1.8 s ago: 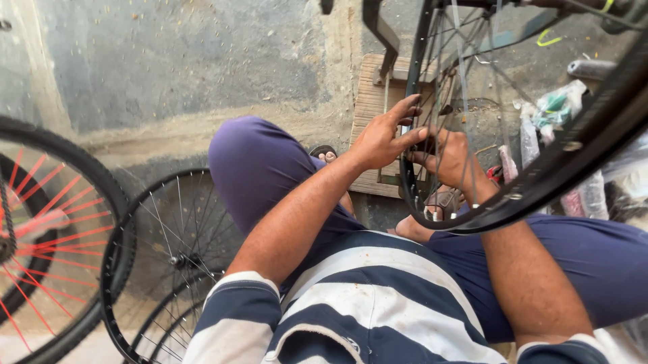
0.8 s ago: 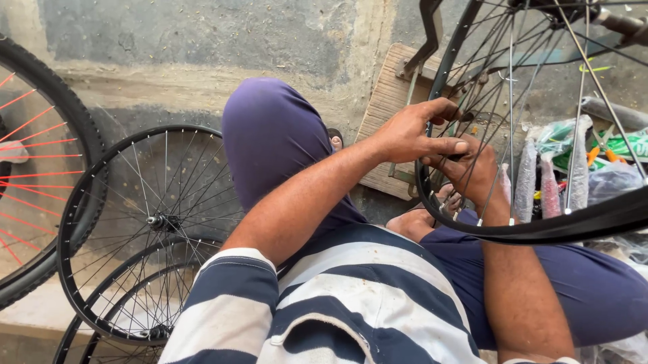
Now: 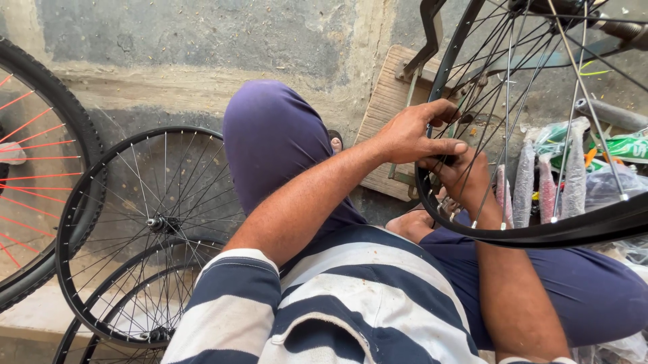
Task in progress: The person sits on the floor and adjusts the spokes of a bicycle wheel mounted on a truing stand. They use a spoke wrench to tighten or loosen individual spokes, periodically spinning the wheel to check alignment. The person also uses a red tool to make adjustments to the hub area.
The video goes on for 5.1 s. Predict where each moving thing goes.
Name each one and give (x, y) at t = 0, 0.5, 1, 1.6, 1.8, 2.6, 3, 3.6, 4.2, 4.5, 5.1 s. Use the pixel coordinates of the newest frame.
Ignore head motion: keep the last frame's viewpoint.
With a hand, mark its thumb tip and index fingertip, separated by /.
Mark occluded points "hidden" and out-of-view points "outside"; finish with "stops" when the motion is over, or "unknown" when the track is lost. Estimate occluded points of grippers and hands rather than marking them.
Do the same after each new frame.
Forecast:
black spoked bicycle wheel without tire: (537, 113) (540, 128) (523, 134) (536, 128) (537, 116) (548, 106) (547, 118) (565, 5) (593, 95) (542, 119) (541, 129)
small round metal spoke wrench: (433, 165) (427, 160) (422, 162) (435, 151) (437, 166) (433, 170) (431, 166) (422, 152) (455, 146) (461, 146) (463, 143)
left hand: (462, 152)/(455, 112) (445, 134)/(445, 93) (443, 135)/(442, 94) (445, 135)/(444, 92) (452, 132)/(450, 89) (455, 130)/(451, 89) (446, 131)/(444, 88) (444, 110)/(439, 73) (481, 233)/(478, 210) (413, 212)/(421, 191) (416, 212)/(425, 193)
right hand: (424, 158)/(430, 157) (431, 162)/(423, 145) (423, 167)/(416, 152) (443, 159)/(441, 143) (441, 168)/(436, 155) (435, 174)/(434, 152) (423, 175)/(433, 158) (414, 157)/(423, 139) (452, 149)/(462, 141) (461, 143)/(476, 135) (465, 142)/(479, 135)

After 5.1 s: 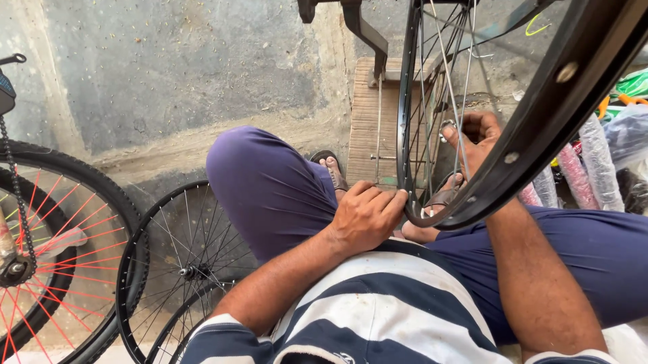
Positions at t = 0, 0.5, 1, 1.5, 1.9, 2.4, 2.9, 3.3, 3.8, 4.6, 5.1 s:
black spoked bicycle wheel without tire: (501, 99) (500, 98) (494, 88) (505, 74) (513, 60) (514, 67) (509, 76) (508, 74) (514, 76) (529, 57) (531, 58)
small round metal spoke wrench: (447, 130) (449, 130) (425, 150) (422, 160) (422, 151) (428, 153) (417, 156) (414, 155) (425, 150) (425, 148) (427, 154)
left hand: (405, 211)/(407, 192) (410, 217)/(407, 200) (398, 143)/(396, 135) (430, 125)/(432, 114) (419, 98)/(416, 86) (421, 110)/(421, 94) (422, 117)/(423, 104) (422, 117)/(424, 105) (420, 121)/(425, 106) (416, 136)/(420, 127) (423, 149)/(423, 136)
right hand: (447, 129)/(461, 118) (448, 127)/(461, 117) (428, 150)/(430, 138) (414, 156)/(426, 146) (424, 156)/(423, 140) (436, 147)/(432, 133) (418, 155)/(418, 142) (409, 158)/(418, 150) (429, 146)/(422, 134) (431, 146)/(426, 138) (427, 154)/(433, 143)

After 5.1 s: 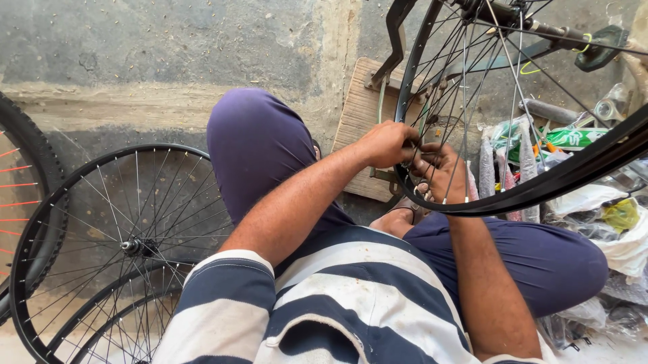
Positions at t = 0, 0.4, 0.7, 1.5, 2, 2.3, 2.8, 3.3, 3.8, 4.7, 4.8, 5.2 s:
black spoked bicycle wheel without tire: (521, 99) (533, 83) (531, 82) (512, 100) (514, 48) (496, 8) (575, 23) (498, 119) (498, 119) (505, 119) (508, 118) (513, 119)
small round metal spoke wrench: (415, 162) hidden hidden hidden hidden hidden hidden (446, 136) stops
left hand: (415, 157)/(415, 145) (415, 159)/(412, 143) (418, 164)/(420, 154) (407, 164)/(413, 151) (415, 167)/(400, 149) (402, 134)/(400, 124) (473, 195)/(465, 170) (396, 205)/(405, 187) (396, 205)/(405, 186) (405, 207)/(413, 188) (409, 208)/(417, 190) (429, 222)/(423, 200)
right hand: (417, 162)/(421, 153) (404, 187)/(413, 177) (408, 195)/(410, 186) (422, 205)/(424, 196) (426, 198)/(422, 183) (396, 147)/(404, 131) (428, 140)/(429, 124) (448, 138)/(447, 126) stops

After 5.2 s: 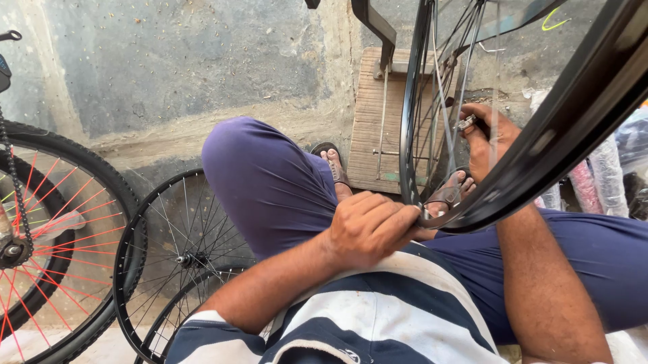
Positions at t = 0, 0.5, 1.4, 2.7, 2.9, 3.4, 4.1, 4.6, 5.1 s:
black spoked bicycle wheel without tire: (511, 101) (510, 102) (517, 99) (537, 67) (536, 70) (529, 72) (495, 98) (499, 92) (509, 98)
small round metal spoke wrench: (466, 122) (463, 123) (458, 128) (422, 149) (421, 151) (432, 152) (404, 151) (405, 152) (410, 152)
left hand: (425, 232)/(413, 209) (401, 211)/(404, 191) (412, 232)/(403, 208) (442, 114)/(427, 81) (442, 113)/(426, 80) (439, 113)/(425, 74) (414, 114)/(404, 77) stops
right hand: (468, 124)/(464, 110) (469, 124)/(462, 110) (462, 130)/(460, 118) (413, 156)/(435, 145) (417, 151)/(426, 130) (434, 155)/(435, 136) (404, 163)/(396, 144) (398, 162)/(412, 148) (416, 155)/(410, 140)

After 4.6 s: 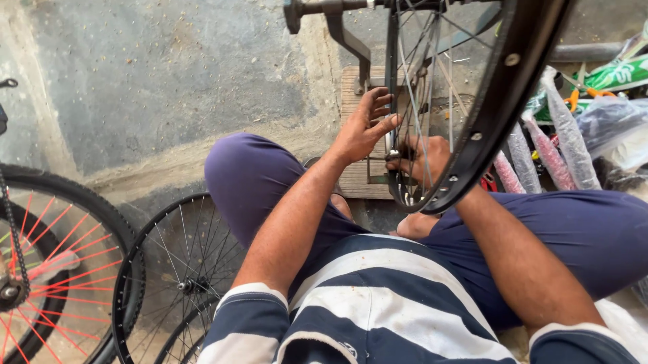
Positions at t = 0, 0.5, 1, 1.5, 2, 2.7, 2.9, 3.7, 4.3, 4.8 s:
black spoked bicycle wheel without tire: (468, 93) (477, 97) (483, 99) (482, 96) (480, 100) (482, 98) (480, 97) (475, 80) (492, 67) (493, 67)
small round metal spoke wrench: (393, 156) (397, 155) (395, 156) (420, 125) (435, 115) (436, 116) (435, 118) (418, 147) (410, 151) (427, 138)
left hand: (398, 118)/(385, 87) (400, 119)/(385, 87) (402, 117)/(387, 85) (389, 108)/(386, 101) (394, 202)/(394, 185) (399, 206)/(398, 188) (404, 212)/(400, 194) (411, 119)/(417, 105) (410, 116)/(418, 106) (425, 122)/(409, 88)
right hand: (387, 165)/(398, 151) (403, 157)/(395, 144) (386, 160)/(402, 151) (421, 133)/(419, 117) (441, 120)/(442, 104) (441, 119)/(442, 104) (441, 121)/(441, 105) (420, 144)/(418, 132) (407, 151)/(416, 140) (422, 141)/(419, 132)

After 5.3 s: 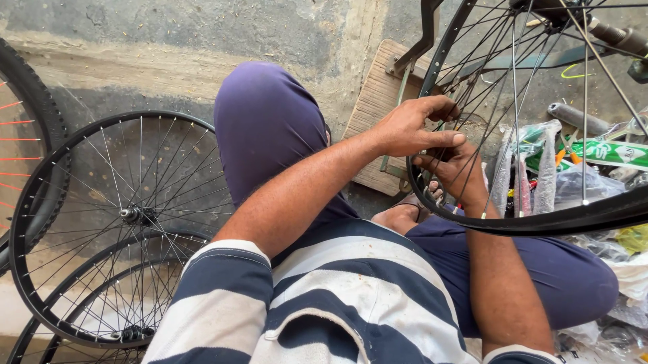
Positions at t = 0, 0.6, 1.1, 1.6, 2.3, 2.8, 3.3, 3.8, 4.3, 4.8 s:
black spoked bicycle wheel without tire: (535, 111) (543, 105) (536, 114) (537, 129) (512, 134) (530, 134) (519, 136) (525, 138) (529, 138) (519, 143)
small round metal spoke wrench: (422, 157) (422, 161) (418, 164) (417, 158) (404, 153) (409, 155) (411, 151) (410, 155) hidden hidden
left hand: (461, 140)/(454, 115) (465, 146)/(455, 117) (466, 152)/(451, 128) (445, 150)/(438, 125) (439, 147)/(433, 121) (444, 147)/(436, 120) (440, 147)/(433, 118) (441, 147)/(436, 120) (443, 149)/(436, 122) (438, 148)/(432, 119)
right hand: (420, 159)/(427, 152) (415, 168)/(422, 158) (412, 174)/(421, 161) (422, 156)/(422, 145) (396, 152)/(423, 153) (405, 154)/(410, 148) (416, 146)/(418, 138) (404, 150)/(417, 141) (409, 149)/(421, 143) (400, 149)/(419, 148)

